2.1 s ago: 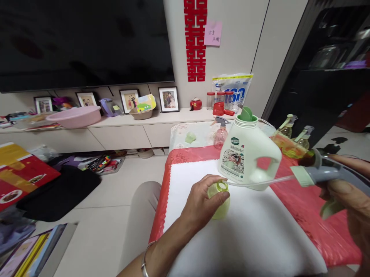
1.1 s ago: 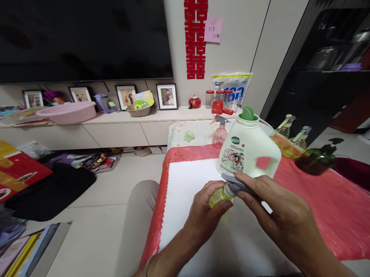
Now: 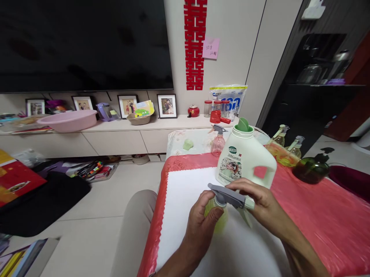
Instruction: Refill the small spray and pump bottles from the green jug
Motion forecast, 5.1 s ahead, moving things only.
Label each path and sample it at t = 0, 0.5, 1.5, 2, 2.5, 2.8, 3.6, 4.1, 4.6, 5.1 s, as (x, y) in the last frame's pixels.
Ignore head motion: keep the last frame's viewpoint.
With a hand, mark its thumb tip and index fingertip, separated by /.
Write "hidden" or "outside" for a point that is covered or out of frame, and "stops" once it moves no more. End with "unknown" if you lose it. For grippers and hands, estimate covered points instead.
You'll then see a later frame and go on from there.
grey and green spray head: (228, 197) (226, 200) (216, 201) (216, 198) (216, 197) (216, 198) (216, 197) (220, 196) (216, 194) (220, 199)
left hand: (223, 205)/(225, 196) (218, 203)/(227, 199) (216, 205)/(213, 194) (215, 201)/(219, 195) (212, 201)/(215, 190) (214, 204)/(217, 192) (217, 207)/(218, 194) (215, 203)/(220, 193) (213, 201)/(217, 191) (214, 202)/(216, 194)
right hand: (236, 194)/(226, 189) (219, 206)/(210, 197) (220, 208)/(211, 197) (220, 210)/(215, 195) (216, 210)/(213, 198) (214, 215)/(215, 200) (214, 215)/(215, 200) (219, 212)/(209, 196) (219, 207)/(207, 194) (212, 211)/(210, 196)

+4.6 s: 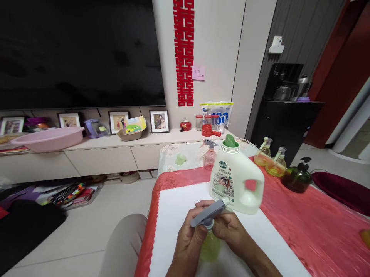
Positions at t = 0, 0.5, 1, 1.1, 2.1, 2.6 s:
grey and green spray head: (209, 213) (214, 218) (213, 219) (212, 218) (215, 218) (208, 220)
left hand: (206, 222)/(210, 210) (207, 222)/(209, 213) (207, 219)/(213, 213) (205, 218)/(210, 207) (223, 243)/(215, 223) (217, 251)/(201, 213)
right hand: (212, 228)/(200, 214) (206, 234)/(204, 216) (208, 224)/(203, 224) (208, 224)/(202, 221) (210, 228)/(201, 218) (208, 267)/(198, 214)

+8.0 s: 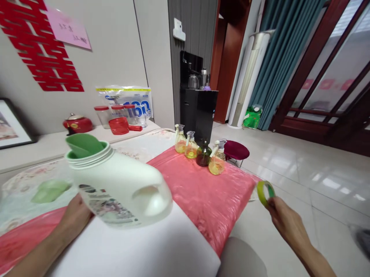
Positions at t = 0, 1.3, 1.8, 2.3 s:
pink spray bottle: hidden (105, 170) outside outside
grey and pink spray head: hidden (95, 150) outside outside
right hand: (266, 205)/(268, 208) (151, 195)/(153, 168) (73, 268)/(88, 230) outside

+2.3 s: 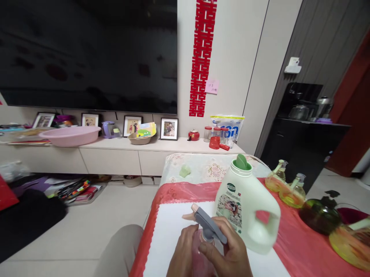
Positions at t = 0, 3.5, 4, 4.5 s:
pink spray bottle: (202, 255) hidden (194, 219) (196, 216)
grey and pink spray head: (208, 224) (354, 235) (218, 262) (215, 276)
right hand: (201, 241)/(202, 230) (350, 252)/(321, 199) (212, 264)/(225, 266) (281, 221)/(287, 206)

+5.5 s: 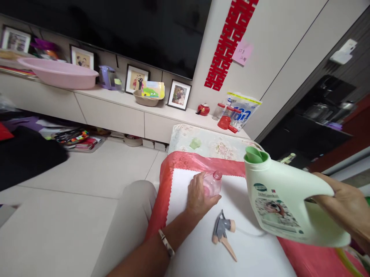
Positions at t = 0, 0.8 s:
right hand: (310, 191)/(302, 182) (302, 192)/(293, 181)

